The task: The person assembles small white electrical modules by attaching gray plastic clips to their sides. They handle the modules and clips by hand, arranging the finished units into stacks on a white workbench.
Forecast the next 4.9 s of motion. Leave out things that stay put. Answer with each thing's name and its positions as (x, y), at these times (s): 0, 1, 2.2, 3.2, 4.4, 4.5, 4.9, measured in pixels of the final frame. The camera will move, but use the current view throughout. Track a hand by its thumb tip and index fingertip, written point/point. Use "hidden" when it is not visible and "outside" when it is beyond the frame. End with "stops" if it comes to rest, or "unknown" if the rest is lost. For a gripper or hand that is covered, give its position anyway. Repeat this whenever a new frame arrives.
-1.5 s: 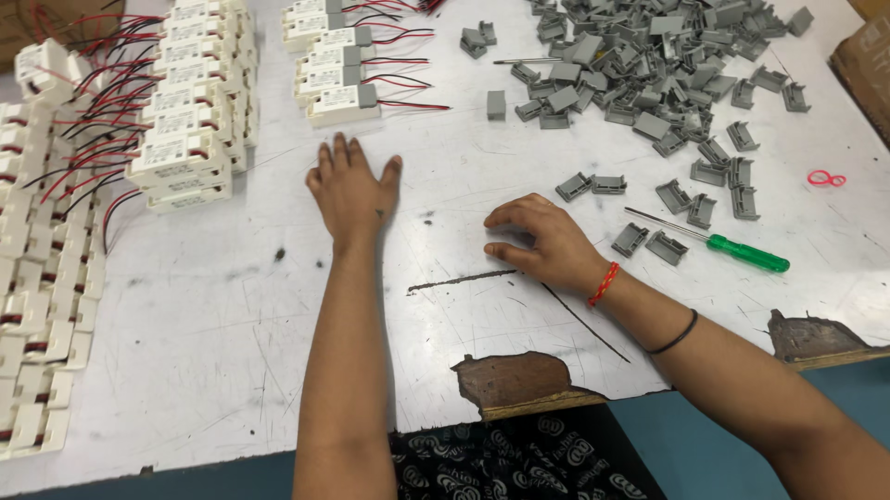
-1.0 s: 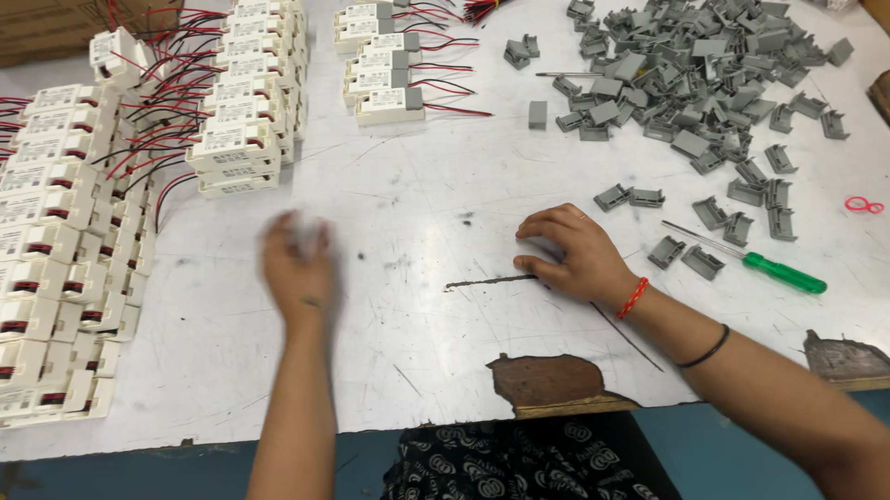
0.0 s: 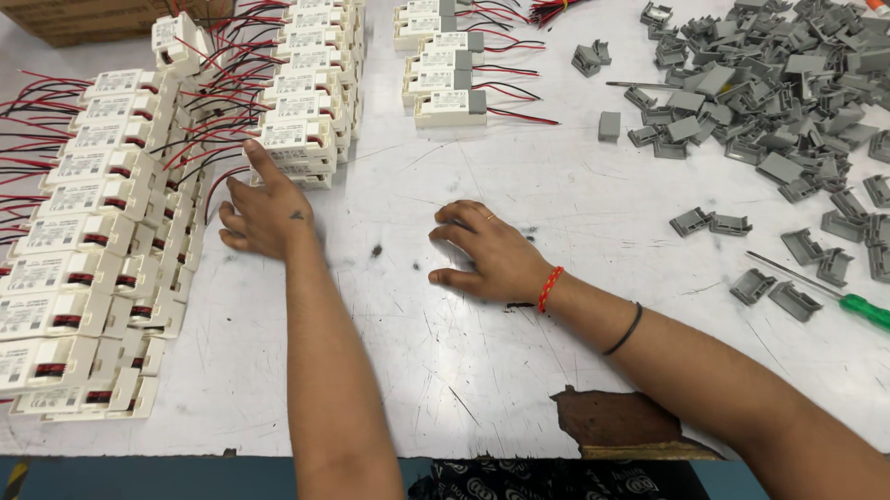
stack of white wired modules: (299, 125) (290, 113) (282, 123) (396, 228) (426, 282) (409, 278) (380, 257)
white module with red and black wires: hidden (296, 58) (298, 74) (437, 180) (464, 233) (443, 239) (414, 251)
left hand: (254, 143)/(238, 180) (248, 139)/(213, 168) (234, 142)/(217, 155) (332, 231)/(344, 219) (308, 252)/(327, 226) (281, 234)/(319, 212) (231, 218)/(277, 192)
right hand: (436, 280)/(437, 238) (316, 76)/(347, 51) (301, 89)/(323, 73) (438, 208)/(452, 169) (462, 327)/(483, 235) (447, 349)/(467, 251) (449, 376)/(444, 309)

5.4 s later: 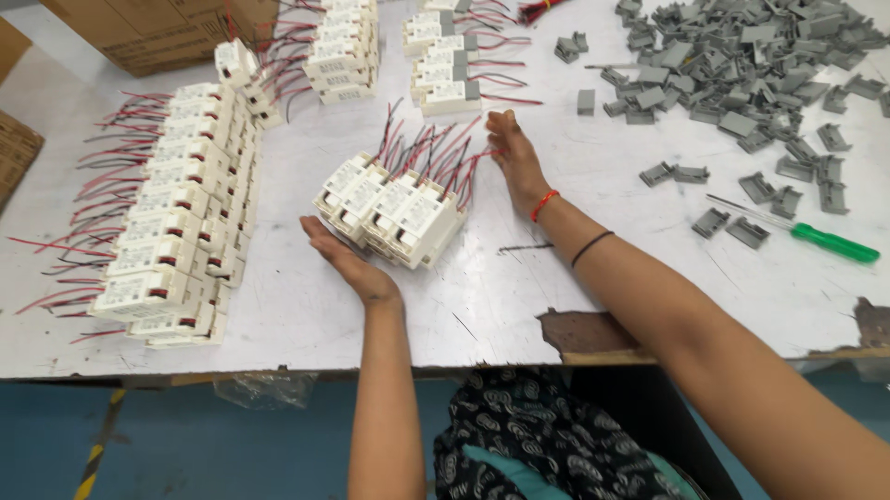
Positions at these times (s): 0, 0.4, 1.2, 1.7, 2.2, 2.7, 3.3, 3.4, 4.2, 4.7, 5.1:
stack of white wired modules: (389, 211) (385, 215) (400, 208) (401, 205) (414, 197) stops
white module with red and black wires: (424, 222) (416, 229) (407, 232) (411, 227) (407, 230) (414, 221) (521, 246) (565, 267) (556, 287) (544, 288) (545, 284)
white module with red and black wires: hidden hidden (422, 249) (429, 249) (456, 247) stops
white module with red and black wires: hidden hidden (433, 262) (438, 264) (475, 272) stops
gray plastic clip: (711, 222) (711, 222) (711, 222) (711, 222) (711, 222) (711, 222) (699, 202) (685, 206) (692, 279) (724, 269) (756, 271)
left hand: (317, 242)/(305, 215) (338, 225)/(314, 207) (310, 216)/(334, 178) (326, 225)/(346, 184) (316, 236)/(318, 211) (426, 249)/(414, 221) (531, 285)/(519, 241) (571, 297)/(568, 257) (572, 301)/(560, 264) (555, 304)/(541, 269) (555, 299)/(539, 263)
right hand: (511, 114)/(490, 114) (477, 118)/(431, 129) (515, 145)/(481, 145) (547, 138)/(497, 140) (577, 137)/(529, 151) (611, 219)/(594, 220) (695, 250)/(714, 214) (692, 250)/(700, 219) (712, 301)/(733, 285) (728, 288)/(740, 251) (746, 270)/(755, 270)

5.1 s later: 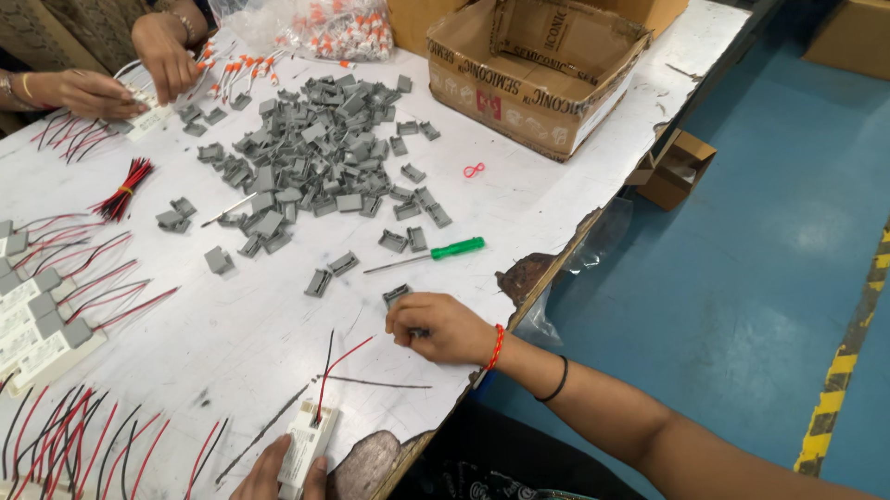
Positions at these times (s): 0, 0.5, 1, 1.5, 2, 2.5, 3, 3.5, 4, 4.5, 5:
white module with red and black wires: (306, 444) (310, 437) (313, 436) (310, 443) (309, 444) (252, 485) (252, 485) (252, 485) (252, 485) (322, 431) (324, 437)
gray plastic clip: (416, 333) (405, 346) (441, 350) (410, 371) hidden hidden hidden hidden (410, 338) (414, 365) (358, 380)
left hand: (319, 455)/(282, 434) (323, 449)/(292, 429) (334, 447)/(299, 423) (333, 450)/(300, 424) (333, 446)/(303, 426) outside/(334, 499) outside outside outside (353, 444)/(305, 421) (351, 448)/(310, 421)
right hand: (405, 342)/(405, 342) (423, 312)/(413, 301) (423, 369)/(423, 353) (402, 386)/(383, 361) (362, 380)/(340, 374) (357, 400)/(328, 380) (343, 380)/(321, 369) (420, 365)/(391, 363) (418, 351)/(399, 334) (422, 368)/(406, 359) (386, 396)/(356, 381)

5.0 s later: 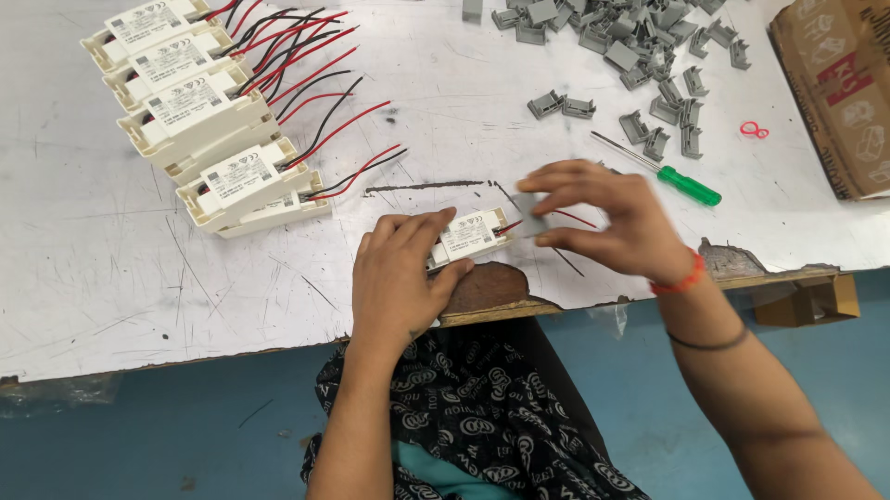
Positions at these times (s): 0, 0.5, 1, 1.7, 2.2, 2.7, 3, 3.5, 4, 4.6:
white module with red and black wires: (466, 236) (462, 234) (463, 231) (469, 244) (470, 243) (479, 241) (473, 239) (488, 199) (328, 20) outside
gray plastic clip: (530, 214) (501, 220) (494, 221) (506, 232) (507, 237) (509, 242) (495, 245) (534, 197) (368, 27) outside
left hand: (471, 264)/(452, 212) (472, 260)/(450, 203) (472, 259)/(456, 206) (479, 271)/(466, 216) (478, 271)/(465, 218) (490, 273)/(467, 216) (487, 259)/(474, 222) (479, 245)/(430, 200) (469, 246)/(446, 225) (464, 235)/(441, 215)
right hand: (546, 249)/(541, 215) (515, 253)/(502, 221) (509, 293)/(505, 221) (690, 154)/(590, 51) (625, 121)/(518, 57) (508, 257)/(493, 225) (496, 255)/(485, 223) (530, 211)/(525, 167) (365, 30)/outside outside

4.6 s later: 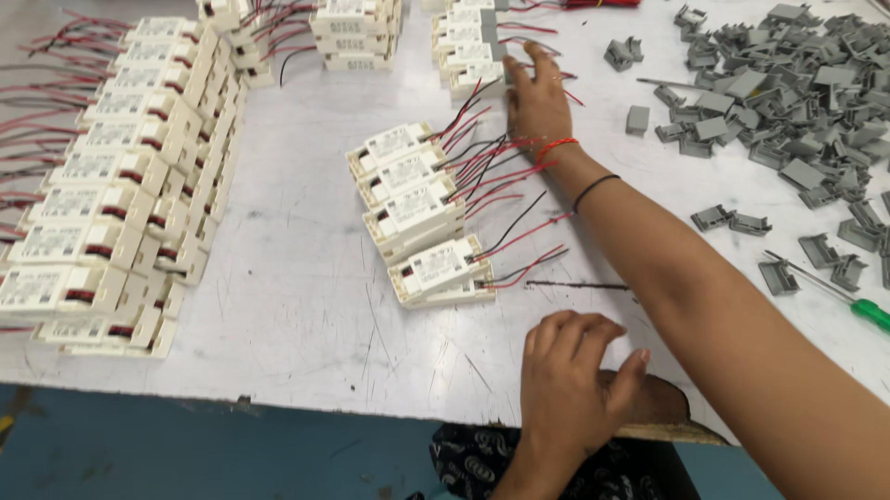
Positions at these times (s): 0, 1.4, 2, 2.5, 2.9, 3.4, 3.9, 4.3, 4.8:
white module with red and black wires: (477, 79) (526, 87) stops
white module with red and black wires: (441, 265) (493, 286) (560, 319) (626, 326) (627, 326) (628, 321) (621, 330) stops
white module with red and black wires: (453, 293) (503, 306) (473, 296) stops
gray plastic clip: (508, 75) (550, 78) stops
gray plastic clip: (750, 224) (750, 224) (750, 224) (771, 229) (739, 282) (778, 306) (661, 332) stops
left hand: (642, 357)/(619, 332) (495, 316)/(487, 259) (583, 343)/(570, 290) (647, 354)/(633, 300) (649, 351)/(634, 302) (649, 349)/(634, 299) (645, 360)/(637, 309) stops
right hand: (509, 97)/(502, 63) (621, 302)/(622, 295) (746, 280)/(746, 262) (742, 237)/(756, 233) (779, 271)/(771, 258) (778, 331)/(775, 297) (676, 361)/(675, 331) (680, 363)/(676, 339) (682, 367)/(677, 337)

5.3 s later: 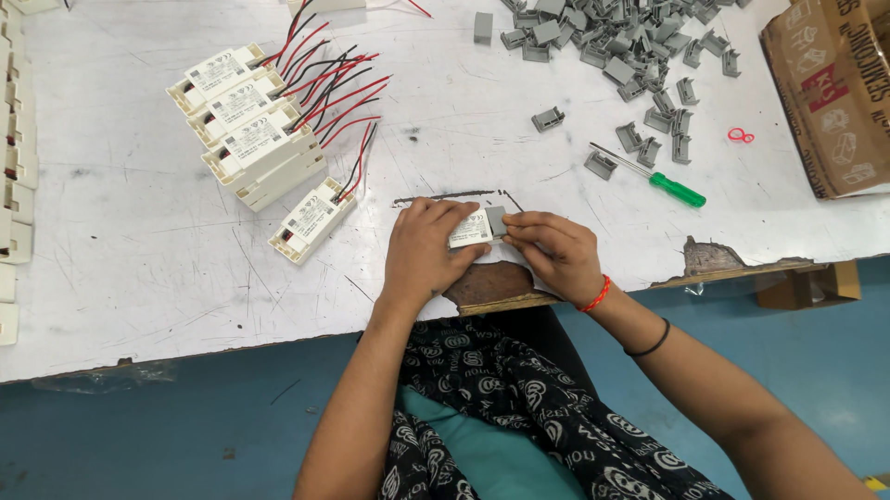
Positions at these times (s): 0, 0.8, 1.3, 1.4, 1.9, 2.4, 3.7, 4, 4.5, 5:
white module with red and black wires: (469, 228) (468, 227) (471, 231) (471, 233) (472, 232) (473, 233) (499, 239) (513, 239) (500, 242) (501, 250)
gray plastic clip: (496, 221) (499, 220) (501, 224) (501, 227) (499, 227) hidden (514, 228) (521, 229) (515, 231) (514, 258)
left hand: (487, 250)/(475, 206) (485, 251)/(473, 206) (487, 256)/(475, 209) (488, 256)/(476, 209) (489, 255)/(476, 209) (491, 252)/(479, 208) (511, 253)/(499, 219) (523, 249)/(515, 218) (518, 254)/(494, 217) (512, 263)/(501, 227)
right hand: (509, 239)/(511, 230) (509, 243)/(500, 216) (626, 168)/(561, 109) (635, 177)/(556, 97) (524, 146)/(498, 87) (535, 185)/(492, 106) (522, 248)/(517, 220) (525, 250)/(523, 223) (525, 249)/(523, 226) (523, 259)/(512, 235)

